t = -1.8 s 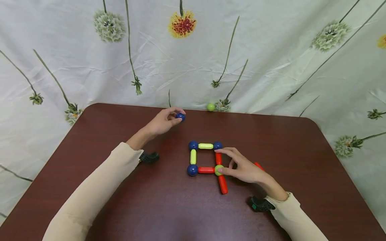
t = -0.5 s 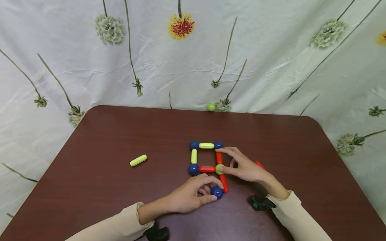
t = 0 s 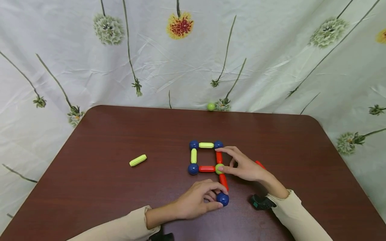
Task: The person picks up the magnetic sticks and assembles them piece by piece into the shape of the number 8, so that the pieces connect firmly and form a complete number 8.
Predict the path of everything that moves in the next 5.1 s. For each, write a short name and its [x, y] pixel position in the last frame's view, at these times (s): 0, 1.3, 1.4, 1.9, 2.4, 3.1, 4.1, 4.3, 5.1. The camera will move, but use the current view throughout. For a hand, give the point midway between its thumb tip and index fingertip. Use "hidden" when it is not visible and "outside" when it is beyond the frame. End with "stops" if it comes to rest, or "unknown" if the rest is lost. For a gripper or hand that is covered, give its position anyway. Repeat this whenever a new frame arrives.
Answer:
left hand: [217, 200] [220, 199] [219, 199] [218, 198] [217, 198] [216, 194] [178, 169] [162, 166] [133, 159]

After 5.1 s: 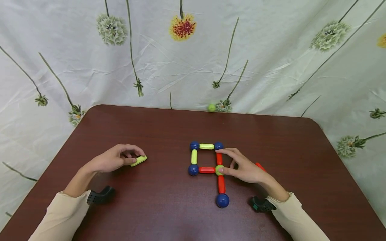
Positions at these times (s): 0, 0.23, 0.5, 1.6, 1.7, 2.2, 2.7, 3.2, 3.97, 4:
yellow-green magnetic stick: [139, 161] [139, 161] [138, 160] [142, 157] [144, 158] [157, 164] [172, 171] [180, 177] [192, 180] [192, 180]
left hand: [133, 159] [134, 159] [135, 161] [139, 159] [141, 159] [154, 162] [170, 169] [177, 173] [187, 180] [187, 180]

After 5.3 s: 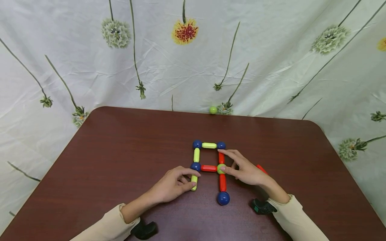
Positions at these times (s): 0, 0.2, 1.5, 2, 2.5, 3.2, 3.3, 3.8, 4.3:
green magnetic ball: [213, 110] [213, 110] [213, 110] [213, 110] [213, 110] [213, 111] [214, 111] [219, 114] [223, 124]
left hand: [190, 181] [189, 176] [191, 169] stops
right hand: [212, 160] [212, 160] [223, 145] [214, 116] [208, 109] [205, 110] [205, 111] [210, 114] [213, 125]

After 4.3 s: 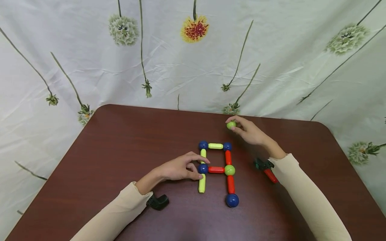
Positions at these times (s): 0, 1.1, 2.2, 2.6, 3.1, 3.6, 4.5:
green magnetic ball: [231, 125] [221, 173] [206, 198] [204, 199] [203, 200] [202, 199] [201, 196]
right hand: [221, 125] [209, 175] [196, 198] [195, 200] [193, 201] [194, 201] [213, 180]

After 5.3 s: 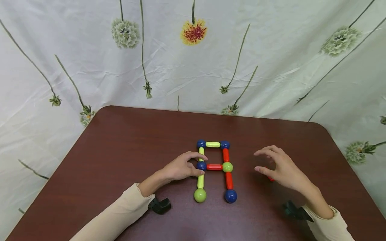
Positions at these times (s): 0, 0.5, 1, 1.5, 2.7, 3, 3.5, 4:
red magnetic stick: [271, 179] [268, 172] [267, 171] [260, 169] [239, 177] [232, 180] [221, 186] [217, 190]
left hand: [198, 167] [198, 164] [199, 170] [198, 174] stops
right hand: [247, 163] [253, 172] [255, 170] [248, 168] [226, 177] [219, 180] [207, 187] [204, 190]

